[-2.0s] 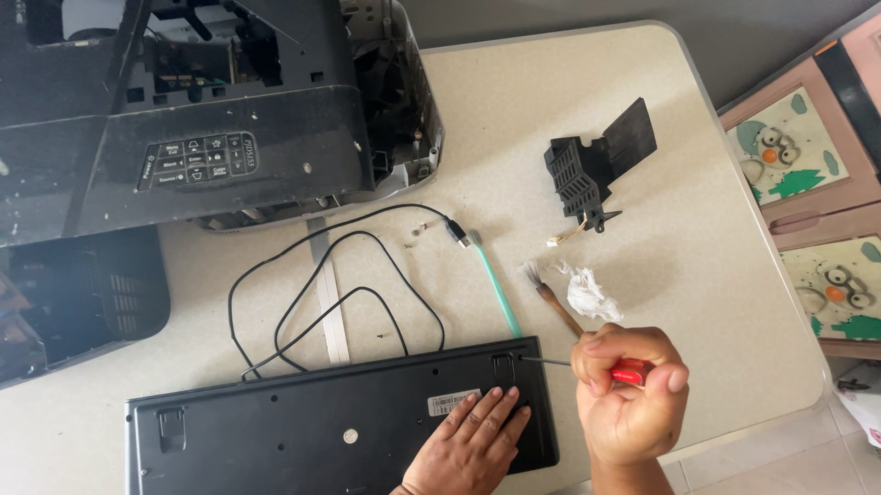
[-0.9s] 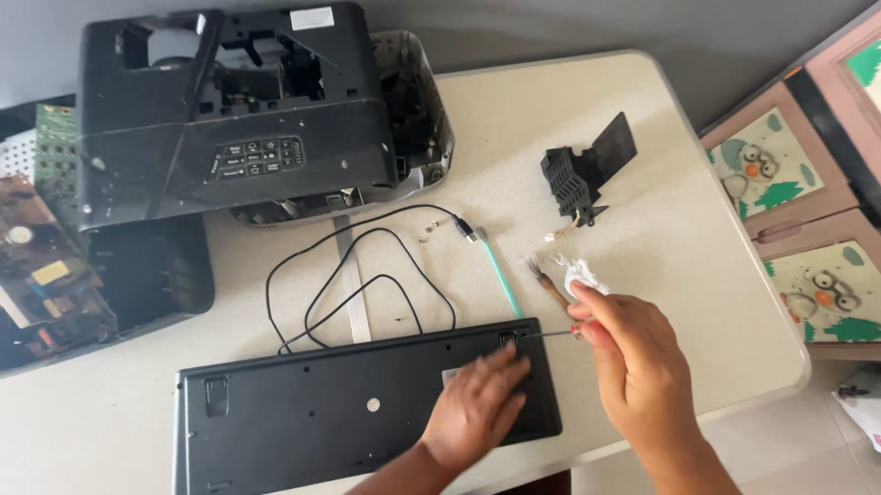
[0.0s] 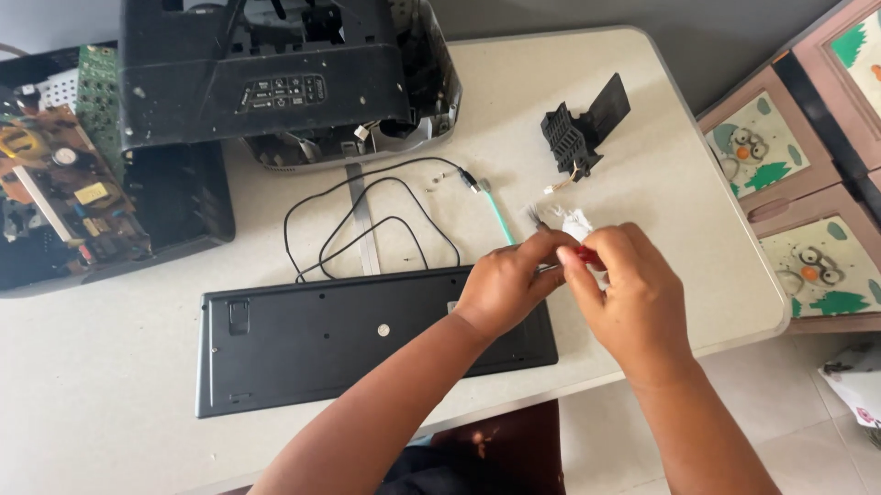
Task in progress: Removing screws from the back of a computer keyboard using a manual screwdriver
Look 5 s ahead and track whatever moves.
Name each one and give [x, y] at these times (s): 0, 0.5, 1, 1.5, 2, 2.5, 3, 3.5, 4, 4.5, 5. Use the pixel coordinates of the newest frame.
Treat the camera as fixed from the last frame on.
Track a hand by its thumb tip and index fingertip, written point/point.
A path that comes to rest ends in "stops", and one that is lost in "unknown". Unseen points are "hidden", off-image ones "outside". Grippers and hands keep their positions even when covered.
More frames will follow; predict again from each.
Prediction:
red-handled screwdriver: [575, 257] [573, 255] [605, 299] [591, 297] [578, 297] [592, 294] [577, 295] [589, 296] [601, 299] [469, 322] [289, 341]
left hand: [570, 272]/[568, 241] [570, 266]/[570, 245] [602, 313]/[614, 288] [586, 312]/[597, 289] [575, 309]/[590, 287] [586, 310]/[596, 287] [581, 306]/[585, 292] [426, 390]/[439, 359] [240, 364]/[201, 341] [375, 408]/[357, 365] [380, 404]/[359, 361]
right hand: [560, 247]/[587, 245] [574, 251]/[573, 231] [610, 299]/[615, 272] [597, 300]/[602, 275] [596, 310]/[588, 263] [596, 292]/[599, 280] [591, 291]/[580, 275] [615, 279]/[618, 275] [634, 277]/[643, 279] [540, 300]/[521, 325] [311, 315]/[314, 345]

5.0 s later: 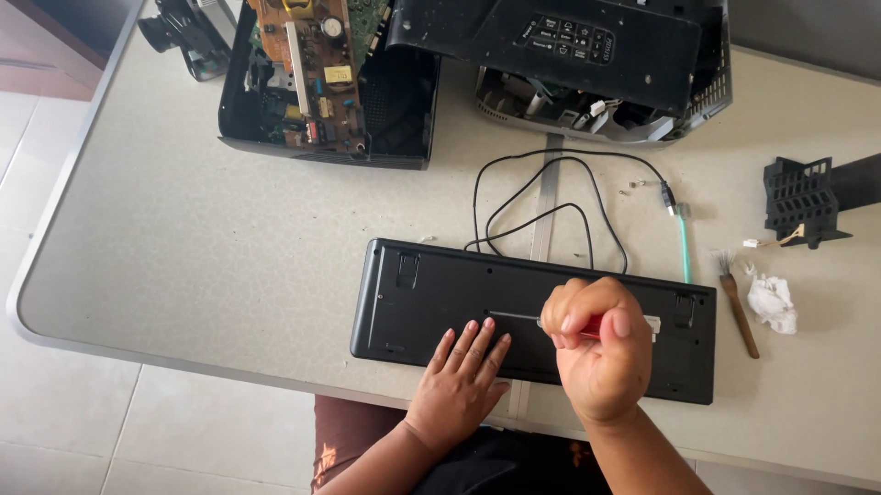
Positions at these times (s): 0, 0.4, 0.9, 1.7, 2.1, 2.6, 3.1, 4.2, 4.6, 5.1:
red-handled screwdriver: [557, 323] [546, 322] [539, 321] [531, 324] [533, 369] [556, 358] [581, 280] [531, 245] [534, 253] [548, 261]
left hand: [507, 385]/[508, 338] [507, 383]/[508, 338] [507, 383]/[508, 338] [504, 328]/[496, 313] [496, 329]/[507, 325] [497, 321]/[508, 314] [497, 318]/[506, 305] stops
right hand: [615, 314]/[571, 335] [591, 316]/[549, 336] [578, 316]/[540, 335] [554, 337]/[533, 329] [545, 401]/[530, 358] [565, 387]/[568, 357] [617, 299]/[610, 274] [548, 264]/[528, 231] [535, 252]/[549, 255] [548, 255]/[563, 244]

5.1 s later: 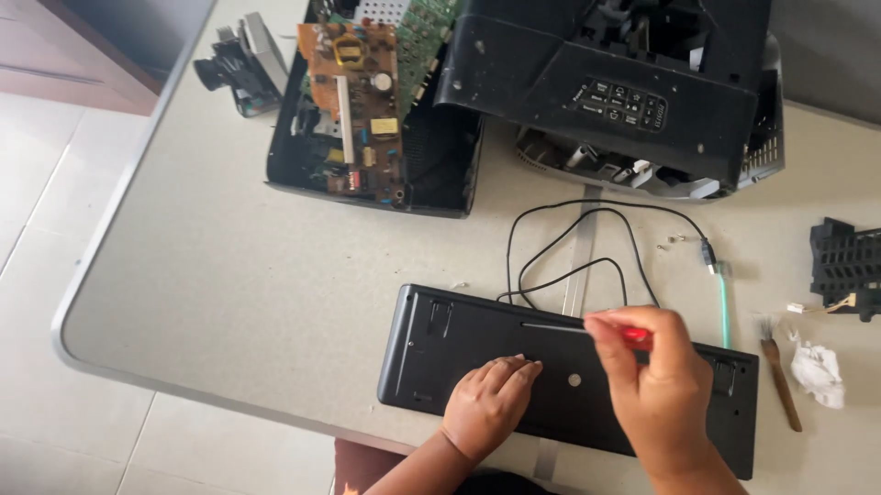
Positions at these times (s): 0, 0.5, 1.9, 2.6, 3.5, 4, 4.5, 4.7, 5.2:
red-handled screwdriver: [592, 331] [521, 386] [438, 343] [424, 361] [390, 386] [423, 360] [401, 387] [418, 373] [409, 355]
left hand: [529, 373]/[539, 362] [404, 356]/[397, 339] [407, 357]/[410, 336] [408, 356]/[409, 336] [407, 339]/[412, 336] [414, 339]/[415, 333] [411, 340]/[416, 335] [413, 338]/[417, 332] [412, 347]/[409, 338]
right hand: [593, 325]/[608, 315] [539, 405]/[556, 371] [443, 340]/[448, 311] [412, 368]/[431, 359] [410, 393]/[363, 362] [414, 351]/[453, 360] [444, 400]/[404, 385] [435, 375]/[410, 358] [417, 391]/[373, 352]

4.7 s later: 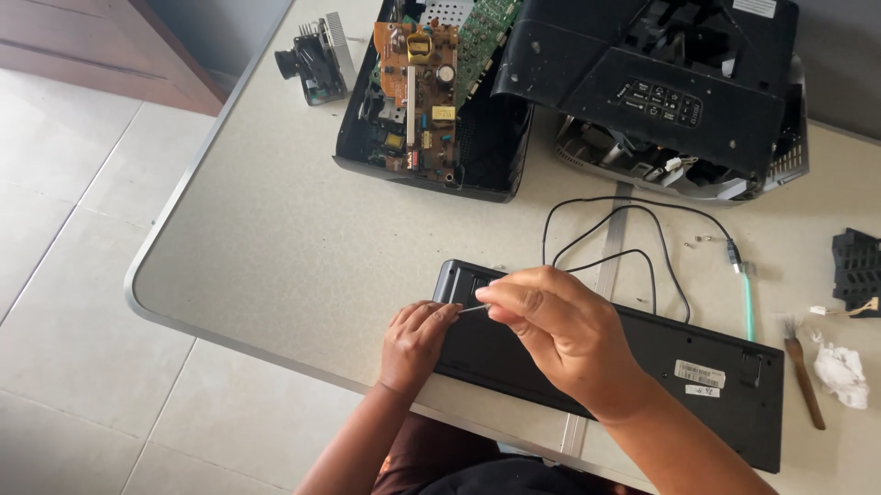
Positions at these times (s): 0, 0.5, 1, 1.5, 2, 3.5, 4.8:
red-handled screwdriver: [485, 307] [466, 305] [470, 302] [457, 310] [472, 308] [522, 260] [460, 244]
left hand: [453, 311]/[458, 304] [460, 309]/[458, 300] [449, 312]/[464, 300] [448, 317]/[457, 313] [454, 314]/[462, 309] [464, 340]/[452, 308] [460, 342]/[450, 310]
right hand: [499, 311]/[480, 292] [484, 322]/[449, 282] [464, 313]/[463, 296] [456, 313]/[448, 298] [471, 316]/[450, 297] [541, 269]/[539, 245] [460, 267]/[437, 246]

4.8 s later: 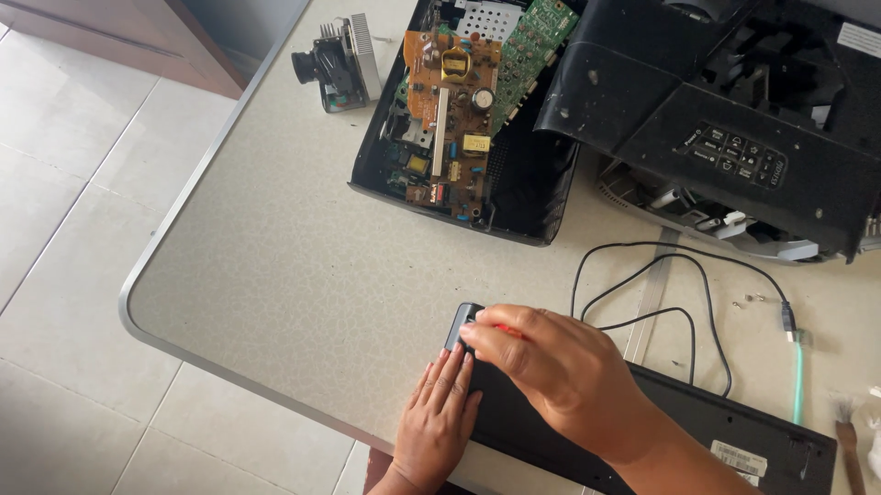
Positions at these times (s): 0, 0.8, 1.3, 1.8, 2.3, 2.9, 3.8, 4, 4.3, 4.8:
red-handled screwdriver: [496, 326] [480, 320] [480, 320] [479, 335] [485, 320] [491, 324] [501, 329] [500, 324] [480, 318] [493, 307]
left hand: [478, 394]/[470, 360] [479, 395]/[470, 361] [479, 394]/[471, 360] [480, 395]/[470, 360] [480, 393]/[473, 359] [479, 392]/[471, 359] [483, 336]/[476, 317] [479, 317]/[487, 315] [477, 317]/[472, 312] [474, 312]/[471, 310]
right hand: [493, 351]/[469, 329] [498, 344]/[488, 317] [493, 349]/[486, 323] [500, 371]/[472, 353] [495, 353]/[490, 332] [507, 330]/[469, 297] [464, 340]/[503, 327] [488, 351]/[500, 307] [488, 356]/[482, 325] [481, 355]/[481, 316]

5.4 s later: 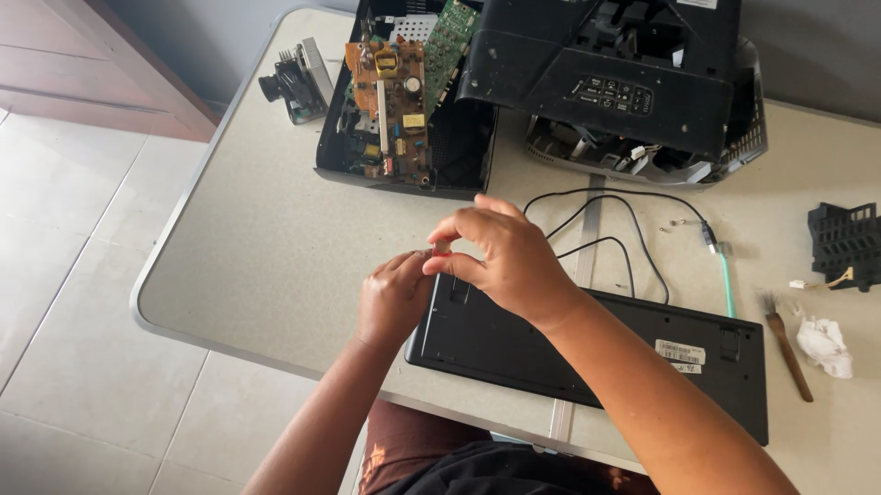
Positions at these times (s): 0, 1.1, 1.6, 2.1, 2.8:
red-handled screwdriver: [438, 250] [439, 248] [613, 275] [597, 268] [579, 272]
left hand: [434, 266]/[434, 257] [434, 266]/[433, 261] [582, 298]/[580, 289] [569, 287]/[570, 277] [556, 290]/[559, 279]
right hand: [426, 264]/[426, 238] [426, 261]/[437, 240] [609, 290]/[617, 263] [602, 276]/[610, 255] [594, 275]/[588, 254]

